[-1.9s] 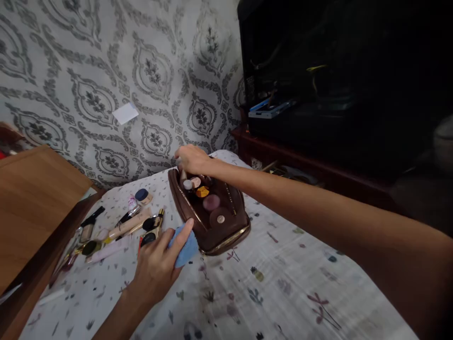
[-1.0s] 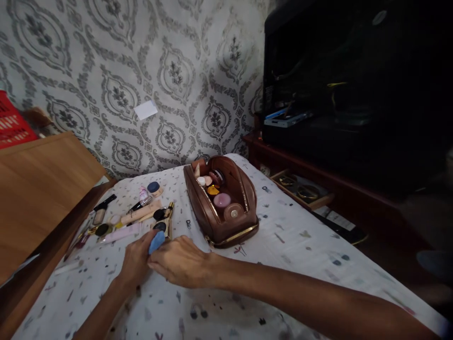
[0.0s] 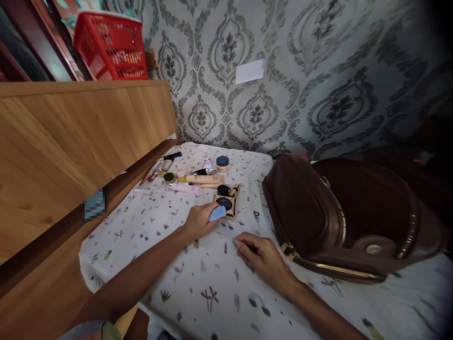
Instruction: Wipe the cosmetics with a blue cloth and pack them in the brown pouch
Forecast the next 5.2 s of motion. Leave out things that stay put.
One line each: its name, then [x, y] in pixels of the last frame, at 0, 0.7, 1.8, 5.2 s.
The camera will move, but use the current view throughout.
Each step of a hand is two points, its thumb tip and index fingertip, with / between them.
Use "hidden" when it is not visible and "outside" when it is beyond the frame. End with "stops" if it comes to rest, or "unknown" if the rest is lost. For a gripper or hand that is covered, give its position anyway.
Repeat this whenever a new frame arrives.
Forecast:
blue cloth: [217, 213] [163, 174] [164, 174] [224, 246]
small gold-capped bottle: [160, 174] hidden hidden [207, 253]
left hand: [220, 216]/[220, 212] [166, 175]/[166, 172] [165, 178]/[163, 172] [235, 249]/[227, 244]
right hand: [234, 241]/[238, 254] [211, 226]/[219, 240] [216, 230]/[219, 245] [280, 270]/[271, 260]

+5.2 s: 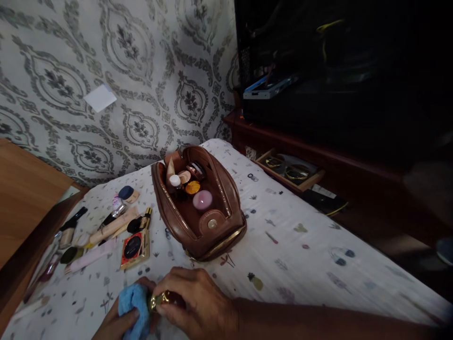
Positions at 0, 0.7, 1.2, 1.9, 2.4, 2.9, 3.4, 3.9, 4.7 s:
blue cloth: [134, 307] [136, 318] [120, 321] [125, 327] [136, 301] [141, 308] [142, 301] [134, 310] [108, 292]
small gold-capped bottle: [160, 300] [155, 316] [140, 329] [160, 299] [160, 296] [168, 284] [159, 294] [154, 304] [114, 286]
left hand: [139, 305]/[147, 294] [143, 304]/[149, 291] [134, 296]/[138, 285] [155, 310]/[139, 291] [144, 278]/[153, 279] [172, 311]/[160, 288] [162, 325]/[163, 297] [153, 329]/[148, 312] [119, 300]/[124, 281]
right hand: [155, 312]/[148, 305] [143, 330]/[146, 320] outside/[138, 331] [148, 308]/[165, 298] [151, 315]/[147, 292] [146, 315]/[168, 295] [140, 325]/[166, 306] [143, 320]/[147, 305] [101, 284]/[129, 285]

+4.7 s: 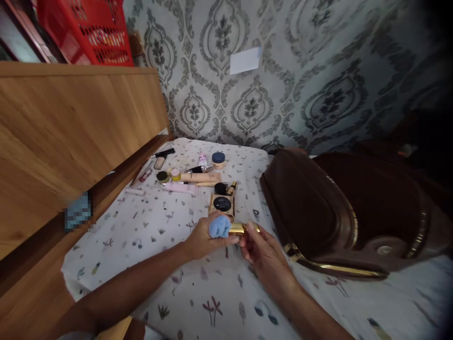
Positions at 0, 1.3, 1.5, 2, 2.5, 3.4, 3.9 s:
blue cloth: [219, 227] [195, 203] [197, 204] [204, 209] [226, 238] [223, 209] [218, 204]
left hand: [238, 241]/[230, 227] [208, 197]/[199, 206] [209, 196]/[199, 207] [209, 199]/[208, 210] [235, 237]/[239, 234] [222, 216]/[233, 202] [228, 217]/[225, 201]
right hand: [246, 223]/[244, 236] [241, 232]/[242, 231] [239, 231]/[241, 230] [232, 231]/[233, 222] [234, 241]/[224, 229] [234, 236]/[231, 223] [238, 236]/[236, 222]

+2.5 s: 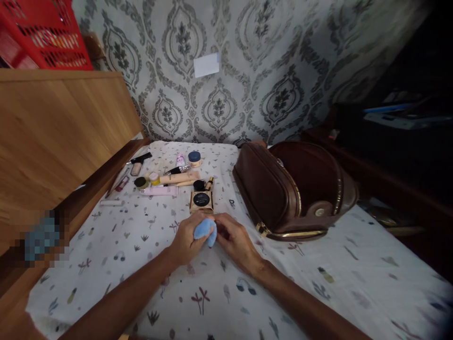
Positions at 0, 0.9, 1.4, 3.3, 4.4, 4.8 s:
blue cloth: [206, 230] [203, 204] [197, 200] hidden hidden hidden
square gold compact with black circle: [202, 200] hidden hidden [223, 225] [222, 235] [211, 253]
left hand: [213, 227]/[217, 224] [203, 210]/[211, 196] [207, 210]/[203, 196] unknown
right hand: [214, 231]/[204, 222] [214, 227]/[210, 215] [217, 226]/[214, 214] [284, 215]/[236, 217] [266, 211]/[234, 215] [275, 246]/[218, 206]

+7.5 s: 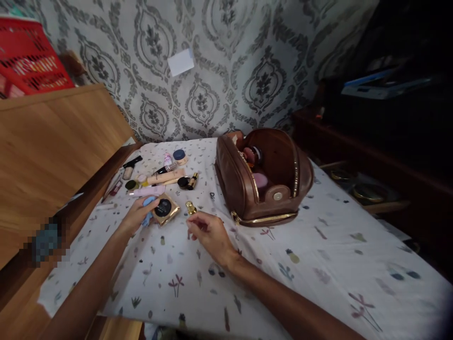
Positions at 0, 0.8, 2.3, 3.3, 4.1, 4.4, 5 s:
blue cloth: [148, 207] [167, 197] [173, 179] [173, 221] [179, 214] [180, 215] [175, 218]
square gold compact with black circle: [165, 209] [174, 209] stops
round black-lidded jar: [183, 182] [183, 182] [180, 174] [185, 218] [190, 209] [194, 211] [194, 213]
left hand: [161, 200]/[162, 203] [176, 197]/[171, 199] [184, 177]/[180, 170] [187, 199]/[184, 210] [197, 216]/[188, 202] [194, 219]/[195, 205] [188, 219]/[190, 200]
right hand: [188, 224]/[186, 227] [193, 219]/[193, 223] [198, 211]/[197, 215] [183, 235]/[188, 212] [195, 210]/[192, 209] [187, 219]/[192, 207] [184, 228]/[193, 205]

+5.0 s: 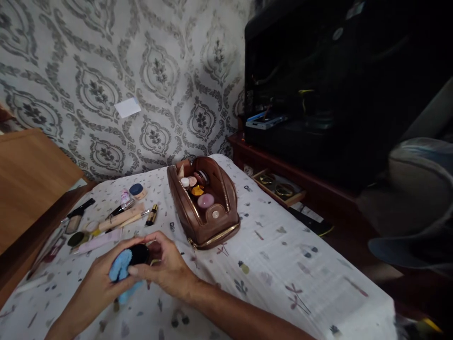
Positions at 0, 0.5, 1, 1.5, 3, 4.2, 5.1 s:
blue cloth: [121, 267] [114, 266] [114, 290] [125, 285] [115, 260] [117, 261] [121, 297]
square gold compact with black circle: [128, 252] [128, 252] [128, 252] [128, 252] [130, 250] [141, 241] [120, 262]
round black-lidded jar: [139, 255] [136, 254] [128, 282] [138, 274] [138, 273] hidden hidden
left hand: [138, 264]/[141, 239] [135, 264]/[136, 240] [132, 295]/[136, 268] [137, 283]/[143, 260] [125, 260]/[124, 239] [118, 238]/[131, 219] [102, 248]/[121, 249]
right hand: [120, 279]/[140, 246] [120, 275]/[135, 249] [119, 304]/[125, 277] [141, 288]/[137, 271] [149, 263]/[140, 260] [148, 235]/[143, 236] [140, 269]/[136, 263]

